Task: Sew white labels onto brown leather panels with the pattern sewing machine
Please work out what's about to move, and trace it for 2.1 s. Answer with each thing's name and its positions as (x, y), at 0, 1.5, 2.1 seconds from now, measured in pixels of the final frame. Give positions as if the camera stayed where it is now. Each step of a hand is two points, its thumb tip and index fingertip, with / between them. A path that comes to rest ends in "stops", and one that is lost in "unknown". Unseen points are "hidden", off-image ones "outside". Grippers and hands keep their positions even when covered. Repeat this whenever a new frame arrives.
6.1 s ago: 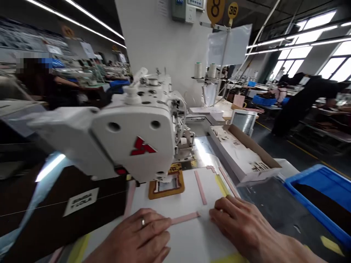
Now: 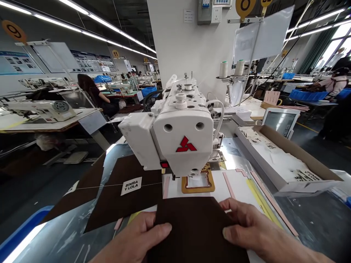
brown leather panel: (195, 234) (210, 213) (199, 207)
right hand: (224, 239)/(220, 226) (219, 168)/(224, 174) (219, 213)/(210, 198)

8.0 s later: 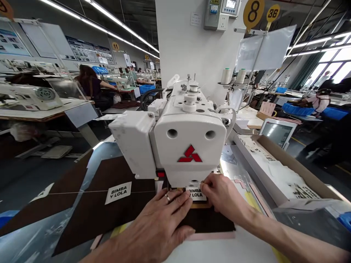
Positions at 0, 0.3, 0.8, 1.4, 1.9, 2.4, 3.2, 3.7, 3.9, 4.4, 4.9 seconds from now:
brown leather panel: (200, 216) (196, 215) (193, 214) (191, 217) (196, 217) (198, 217) (194, 216) (193, 216) (193, 217) (195, 208) (194, 205)
white BIMBA Y LOLA label: (196, 193) (194, 194) (192, 195) (195, 195) (194, 195) (191, 193) (191, 198) (191, 197) (190, 198) (191, 194) (193, 191)
left hand: (190, 228)/(194, 201) (190, 224)/(190, 202) (185, 226)/(189, 200) (171, 221)/(181, 215) (190, 233)/(196, 205) (191, 229)/(196, 207) (172, 227)/(183, 212) (174, 222)/(184, 211) (179, 222)/(185, 212) (173, 218)/(184, 205) (170, 215)/(181, 202)
right hand: (204, 186)/(207, 193) (202, 196)/(201, 201) (198, 212)/(191, 199) (201, 210)/(195, 203) (201, 210)/(196, 202) (197, 207)/(191, 203) (198, 208)/(192, 203) (198, 206)/(192, 204) (198, 207)/(193, 205) (198, 199)/(192, 198) (199, 195)/(194, 198)

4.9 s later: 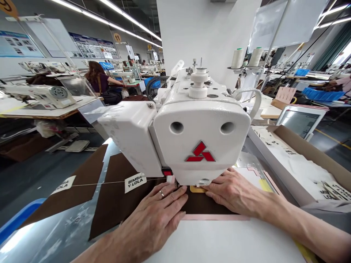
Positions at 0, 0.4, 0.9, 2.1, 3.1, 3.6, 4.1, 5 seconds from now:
brown leather panel: (204, 201) (205, 199) (194, 207) (194, 210) (201, 208) (200, 207) (200, 203) (196, 195)
white BIMBA Y LOLA label: (202, 186) (204, 184) (188, 190) (197, 187) (195, 189) (199, 189) (203, 187) (219, 198)
left hand: (179, 210)/(190, 197) (177, 214)/(188, 197) (163, 235)/(176, 213) (185, 214)/(197, 192) (186, 215)/(197, 196) (184, 213)/(198, 196) (185, 207)/(197, 191) (178, 218)/(188, 189)
right hand: (209, 191)/(204, 193) (222, 198)/(211, 187) (245, 235)/(230, 221) (200, 225)/(194, 209) (251, 229)/(238, 205) (252, 225)/(239, 201) (254, 224)/(241, 198) (261, 226)/(246, 198)

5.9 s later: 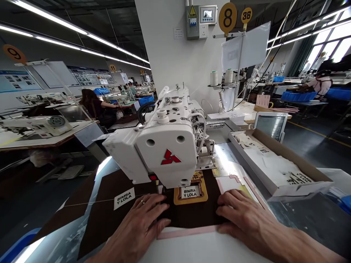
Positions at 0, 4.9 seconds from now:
brown leather panel: (191, 203) (111, 206)
left hand: (165, 220)/(169, 206) (192, 232)/(193, 240)
right hand: (221, 224)/(219, 219) (187, 250)/(195, 234)

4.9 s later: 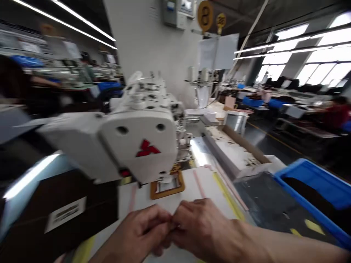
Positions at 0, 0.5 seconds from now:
left hand: (169, 225)/(169, 233) (152, 224)/(158, 218)
right hand: (163, 245)/(171, 227) (173, 219)/(182, 225)

